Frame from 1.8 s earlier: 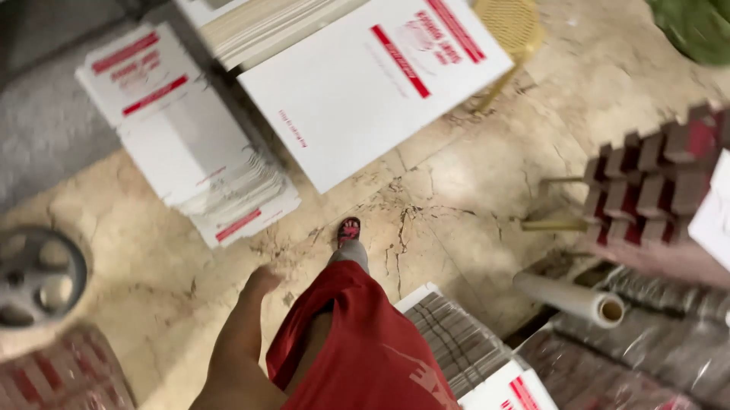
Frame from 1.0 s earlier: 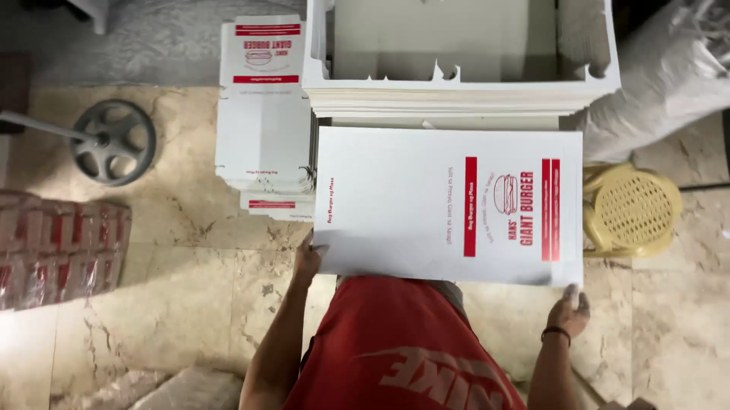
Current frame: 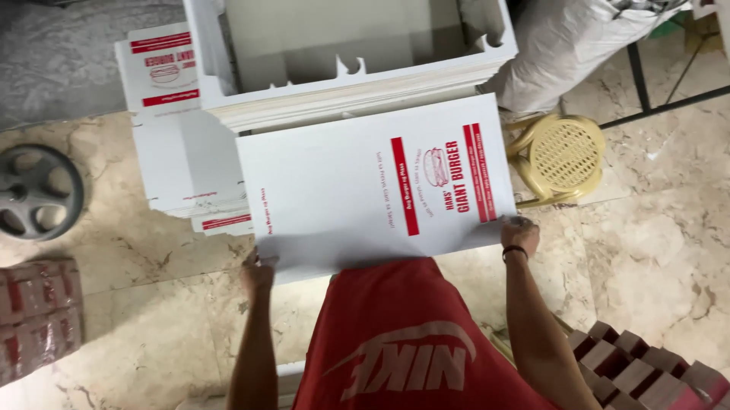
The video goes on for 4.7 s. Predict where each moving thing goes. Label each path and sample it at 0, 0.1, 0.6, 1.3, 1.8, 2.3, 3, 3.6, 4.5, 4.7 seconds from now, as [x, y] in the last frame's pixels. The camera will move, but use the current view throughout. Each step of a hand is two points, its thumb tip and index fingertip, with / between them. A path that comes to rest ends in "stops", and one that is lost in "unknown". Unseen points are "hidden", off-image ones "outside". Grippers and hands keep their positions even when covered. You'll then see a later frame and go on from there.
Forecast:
white printed burger box sheets: [376, 186] [375, 184] [368, 183] [378, 188] [382, 190] [373, 187] [372, 181] [369, 198] [407, 181] [406, 174]
left hand: [276, 257]/[256, 248] [279, 256]/[258, 249] [279, 254]/[260, 245] [273, 260]/[264, 254] [277, 260]/[267, 252] [275, 259]/[263, 251] [270, 275]/[250, 274] [296, 273]/[314, 280] [506, 229]/[475, 180] [493, 223]/[475, 175]
right hand: [505, 214]/[511, 217] [506, 214]/[512, 217] [512, 218]/[518, 215] [515, 215]/[521, 216] [516, 208]/[525, 211] [512, 211]/[508, 215] [527, 194]/[531, 193] [513, 246]/[508, 241] [508, 249]/[508, 256] [504, 268]/[501, 279]

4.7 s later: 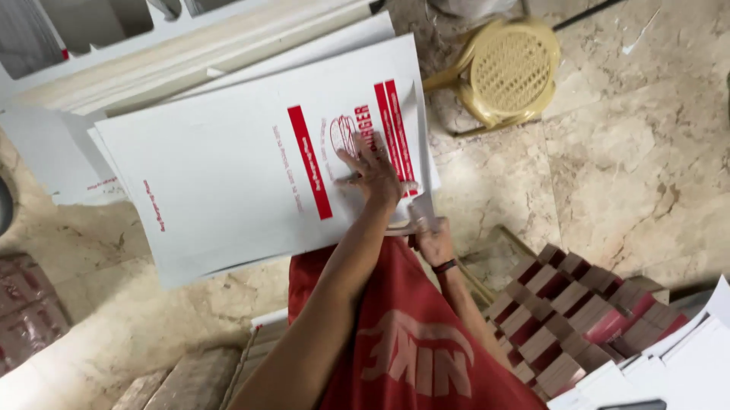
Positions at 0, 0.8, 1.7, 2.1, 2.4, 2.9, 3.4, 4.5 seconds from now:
white printed burger box sheets: [271, 157] [273, 175] [283, 180] [283, 177] [280, 181] [289, 180] [273, 165] [286, 162]
left hand: [405, 184]/[378, 132] [357, 117]/[348, 84] [371, 161]/[390, 129] [366, 163]/[389, 125] [372, 166]/[391, 126] [251, 128]/[235, 99] [256, 188]/[255, 149] [274, 231]/[315, 210]
right hand: [425, 229]/[423, 239] [419, 144]/[430, 174] [418, 70]/[418, 79] [381, 106]/[394, 94] [372, 94]/[381, 75] [436, 229]/[437, 223] [351, 230]/[348, 234] [326, 236]/[332, 239]

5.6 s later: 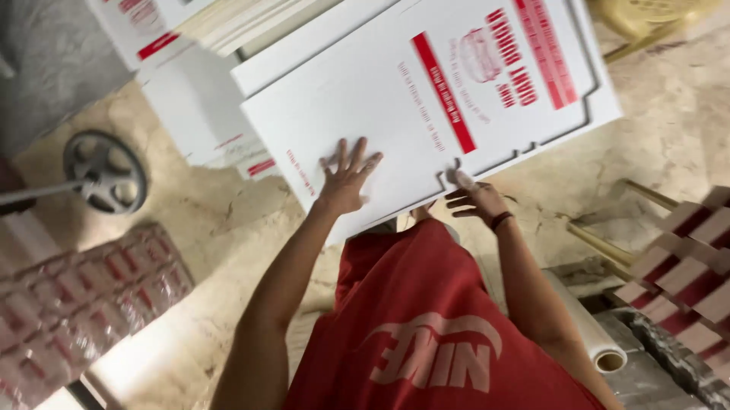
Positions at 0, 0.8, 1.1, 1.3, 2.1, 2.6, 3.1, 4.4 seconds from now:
white printed burger box sheets: [422, 102] [426, 109] [417, 115] [410, 108] [402, 109] [413, 117] [433, 132] [410, 167]
left hand: [365, 198]/[381, 157] [324, 213]/[350, 181] [330, 204]/[349, 185] [327, 195]/[352, 180] [292, 172]/[326, 136] [313, 163]/[331, 128] [314, 177]/[298, 140] [230, 178]/[203, 142]
right hand: [455, 174]/[452, 194] [340, 237]/[346, 244] [337, 240]/[343, 253] [331, 225]/[327, 230] [311, 227]/[331, 224] [327, 244]/[344, 238] [411, 254]/[417, 249] unknown

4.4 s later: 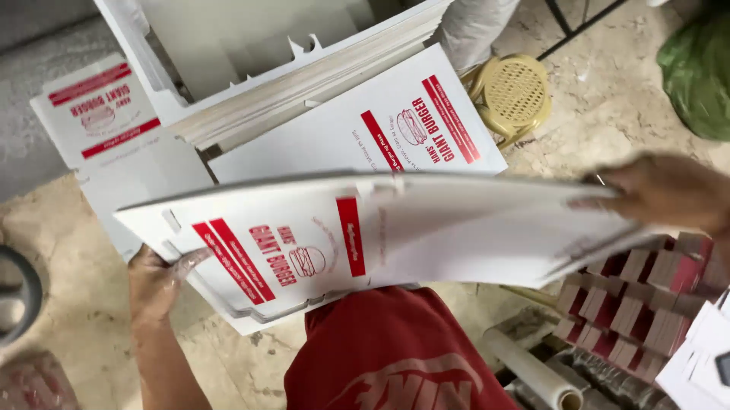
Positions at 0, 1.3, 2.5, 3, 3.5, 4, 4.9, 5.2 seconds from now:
white printed burger box sheets: [382, 237] [351, 174] [350, 170] [363, 172] [359, 178] [374, 171] [369, 167] [365, 170]
left hand: [212, 264]/[185, 231] [443, 191]/[432, 158] [469, 174]/[471, 147] [469, 186]/[474, 152] [467, 171]/[470, 148] [397, 235]/[391, 192] [383, 218]/[394, 180] [379, 218]/[388, 186]

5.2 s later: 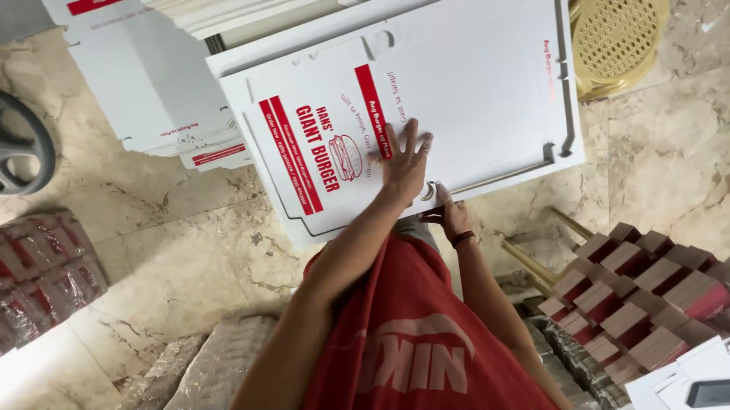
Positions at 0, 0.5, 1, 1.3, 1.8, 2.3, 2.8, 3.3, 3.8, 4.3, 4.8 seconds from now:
white printed burger box sheets: [405, 108] [400, 117] [410, 116] [424, 115] [413, 119] [409, 118] [413, 124] [417, 120] [405, 130] [406, 113] [406, 113]
white cardboard cutout frame: hidden hidden hidden hidden [416, 112] [419, 112] [423, 122] [405, 97] [422, 133] [450, 90] outside
left hand: [407, 170]/[427, 135] [289, 196]/[260, 194] [293, 214]/[281, 202] [290, 204]/[271, 208] [273, 199]/[269, 212] [265, 194]/[266, 209] [270, 199]/[269, 221] [185, 204]/[191, 228] [278, 206]/[269, 210] [223, 204]/[210, 204] outside
right hand: [436, 187]/[432, 198] [562, 143]/[561, 152] [554, 75]/[549, 75] [560, 65]/[571, 70] [594, 54]/[594, 71] [601, 52]/[598, 67] [601, 63]/[605, 82] [711, 3]/[720, 39] [586, 91]/[582, 97] [711, 31]/[710, 23] outside

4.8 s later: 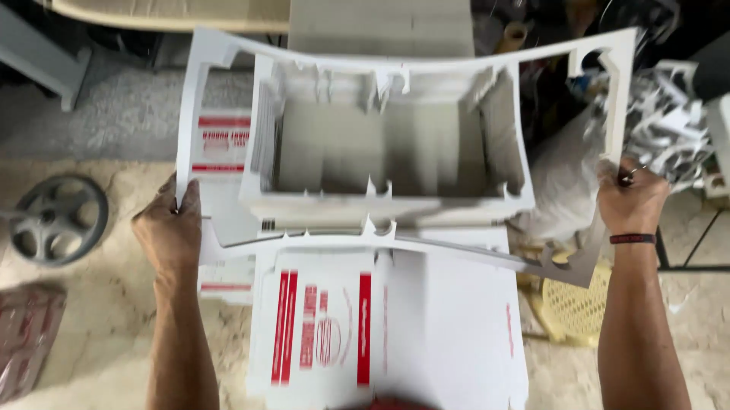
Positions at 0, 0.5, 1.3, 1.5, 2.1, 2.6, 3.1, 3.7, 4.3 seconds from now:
white cardboard cutout frame: [397, 150] [394, 120] [388, 136] [400, 142] [384, 139] [385, 148] [387, 145] [379, 132] [373, 125]
left hand: [191, 186]/[181, 173] [243, 131]/[229, 129] [274, 97]/[244, 62] [285, 68]/[279, 47] [282, 60]/[279, 50] [281, 63]/[278, 54] [280, 70]/[280, 60] [286, 216]/[303, 195] [261, 261]/[230, 233]
right hand: [608, 165]/[608, 174] [547, 112]/[554, 120] [524, 137]/[528, 139] [525, 132]/[532, 137] [527, 137]/[530, 138] [524, 137]/[524, 141] [524, 135]/[525, 142] [452, 227]/[450, 205] [514, 281]/[529, 270]

